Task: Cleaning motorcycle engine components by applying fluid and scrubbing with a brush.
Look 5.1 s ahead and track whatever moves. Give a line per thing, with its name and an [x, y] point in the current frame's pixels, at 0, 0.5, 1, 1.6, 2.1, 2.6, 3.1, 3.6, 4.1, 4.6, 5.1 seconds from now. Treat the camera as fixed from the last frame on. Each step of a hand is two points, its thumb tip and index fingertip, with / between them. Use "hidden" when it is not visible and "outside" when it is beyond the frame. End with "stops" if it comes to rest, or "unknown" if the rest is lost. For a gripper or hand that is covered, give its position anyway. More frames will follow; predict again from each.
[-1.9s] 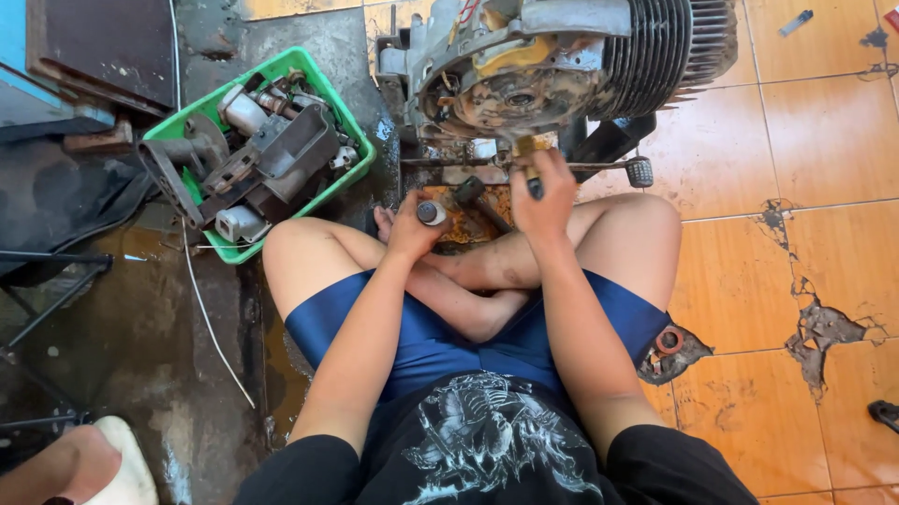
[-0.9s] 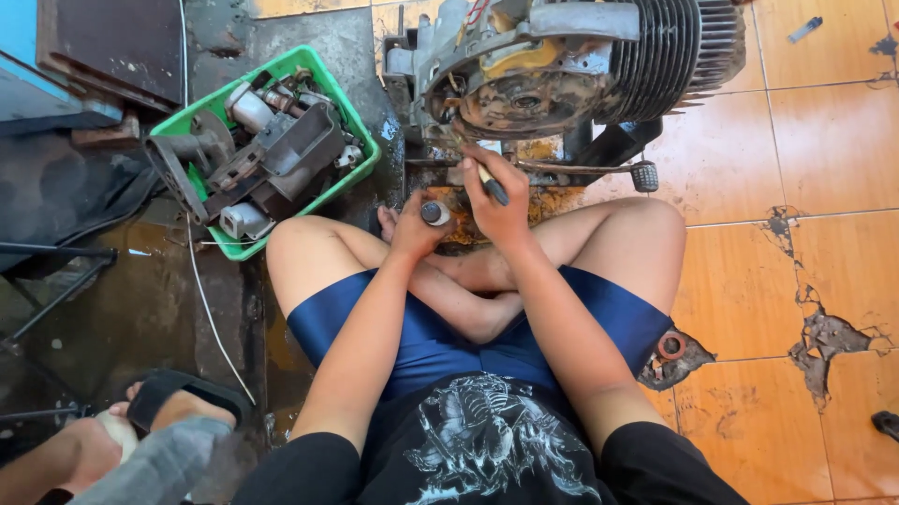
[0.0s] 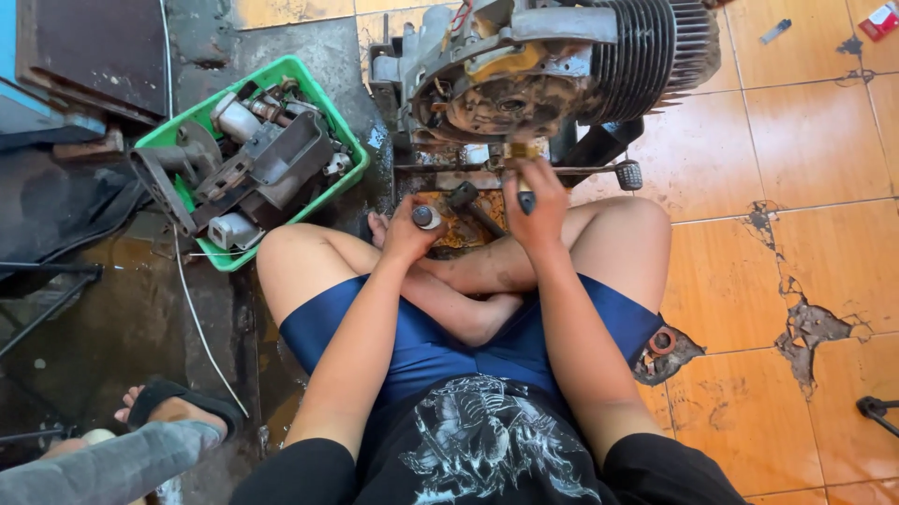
paintbrush with black-tipped cream handle: [523, 177] [536, 167] [485, 171] [475, 176] [468, 173] [473, 168] [465, 174] [500, 172] [511, 177] [507, 177] [518, 178]
right hand: [515, 172]/[507, 167] [526, 167]/[520, 163] [474, 163]/[462, 159] [465, 167]/[452, 157] [462, 160]/[443, 149] [469, 153]/[450, 140] [458, 159]/[442, 145] [489, 172]/[490, 164] [509, 169]/[500, 162] [502, 172]/[495, 173] [508, 169]/[500, 170]

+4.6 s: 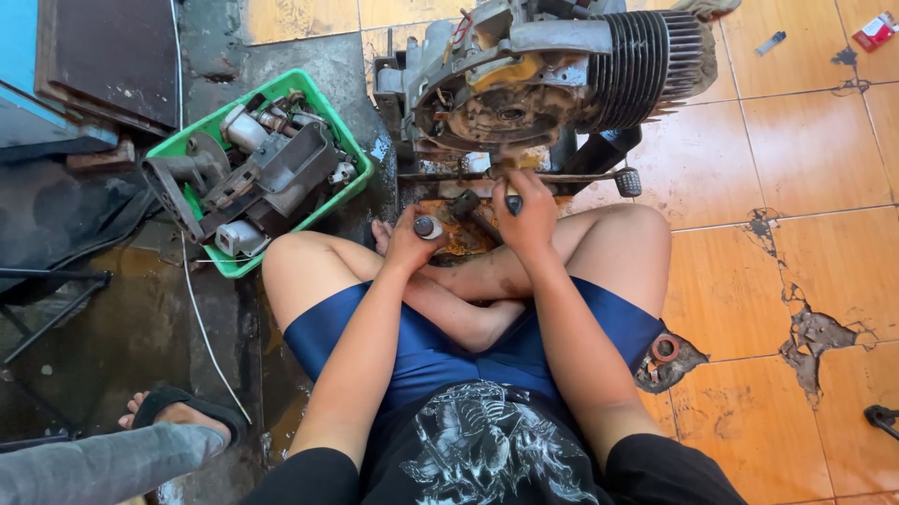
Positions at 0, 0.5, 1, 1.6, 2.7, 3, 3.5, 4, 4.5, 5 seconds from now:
paintbrush with black-tipped cream handle: [508, 184] [519, 184] [573, 187] [528, 187] [437, 204] [453, 202] [445, 196] stops
right hand: [504, 179]/[497, 180] [509, 176]/[501, 177] [572, 180]/[560, 170] [524, 179]/[511, 174] [431, 207]/[423, 208] [443, 192]/[439, 190] [436, 192]/[431, 188] stops

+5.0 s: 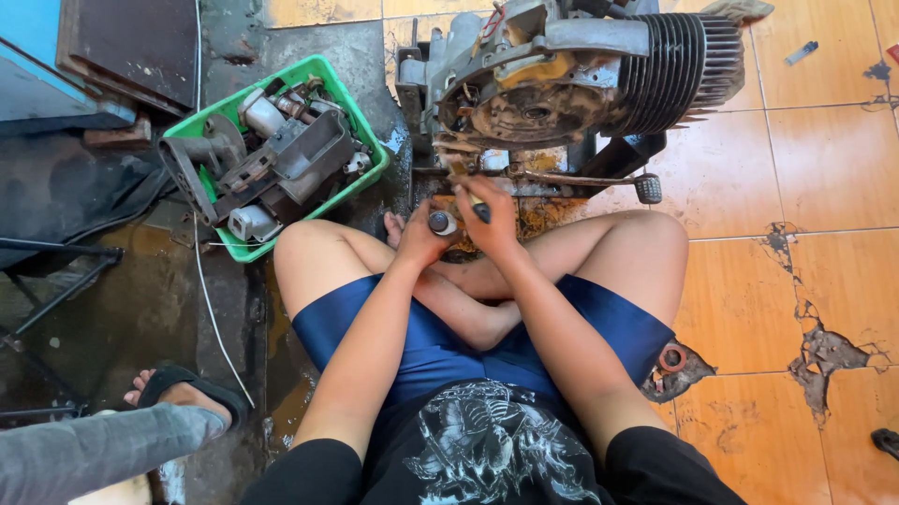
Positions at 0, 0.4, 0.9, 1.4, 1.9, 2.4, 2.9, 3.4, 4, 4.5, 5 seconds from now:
paintbrush with black-tipped cream handle: [468, 189] [470, 198] [481, 191] [504, 193] [492, 197] [507, 189] [507, 186] [496, 180] [484, 181] [493, 174] [534, 175]
right hand: [460, 184]/[451, 178] [462, 183]/[453, 178] [476, 180]/[464, 173] [504, 183]/[491, 176] [488, 185]/[474, 175] [499, 184]/[487, 174] [513, 184]/[491, 174] [497, 170]/[487, 166] [483, 170]/[474, 153] [491, 167]/[483, 170] [541, 163]/[526, 171]

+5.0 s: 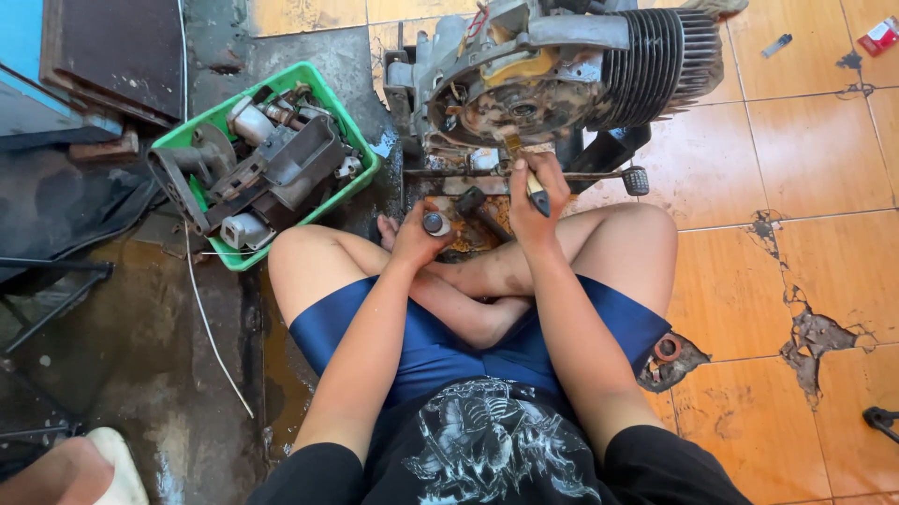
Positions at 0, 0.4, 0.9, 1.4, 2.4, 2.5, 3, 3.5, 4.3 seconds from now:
paintbrush with black-tipped cream handle: [525, 170] [501, 165] [493, 151] [528, 164] [553, 174] [578, 164] [552, 168] [544, 169] [515, 166]
right hand: [531, 157]/[517, 166] [506, 160]/[496, 151] [492, 145]/[486, 142] [528, 157]/[522, 157] [553, 163]/[548, 165] [580, 158]/[580, 162] [549, 162]/[547, 162] [541, 160]/[538, 166] [514, 159]/[511, 164]

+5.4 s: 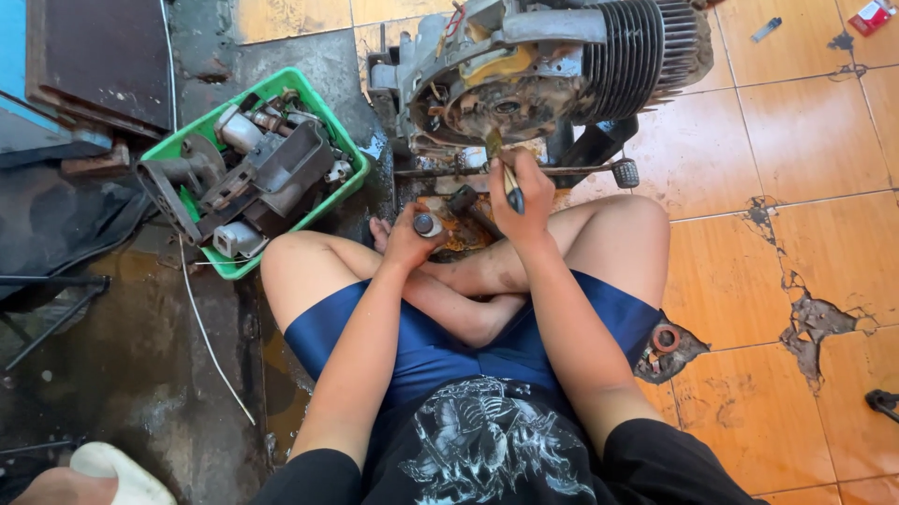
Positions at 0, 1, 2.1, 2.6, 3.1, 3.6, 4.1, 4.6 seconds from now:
paintbrush with black-tipped cream handle: [504, 167] [538, 164] [548, 154] [533, 147] [509, 155] [519, 162] [514, 159] [554, 156]
right hand: [503, 159]/[501, 163] [544, 155]/[539, 160] [542, 149]/[540, 155] [526, 141]/[526, 142] [498, 153]/[501, 157] [515, 161]/[514, 164] [508, 158]/[512, 156] [556, 153]/[555, 155]

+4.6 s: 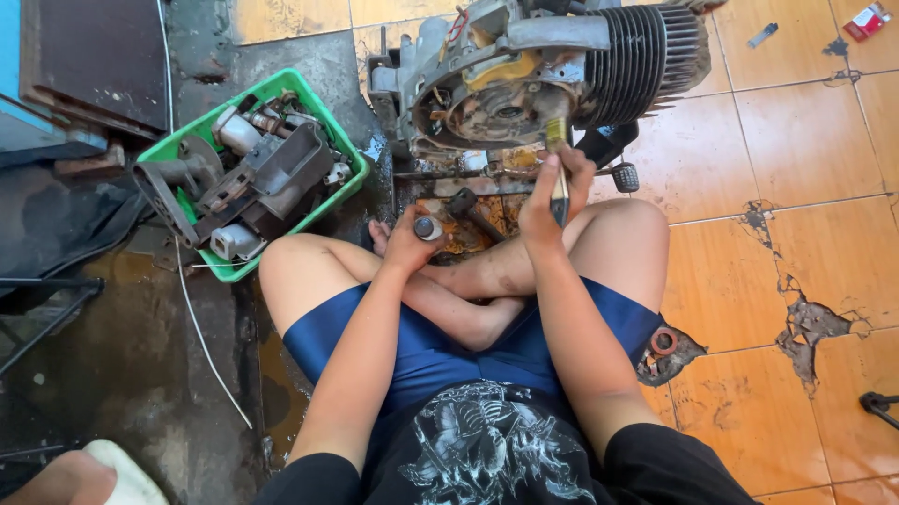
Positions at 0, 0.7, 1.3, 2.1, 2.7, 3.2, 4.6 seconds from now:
paintbrush with black-tipped cream handle: [558, 160] [525, 172] [514, 187] [525, 183] [468, 181] [466, 196] [455, 178]
right hand: [560, 158]/[559, 160] [521, 167]/[524, 166] [513, 181]/[512, 182] [524, 174]/[523, 170] [459, 177]/[456, 171] [463, 192]/[450, 196] [446, 178]/[440, 168]

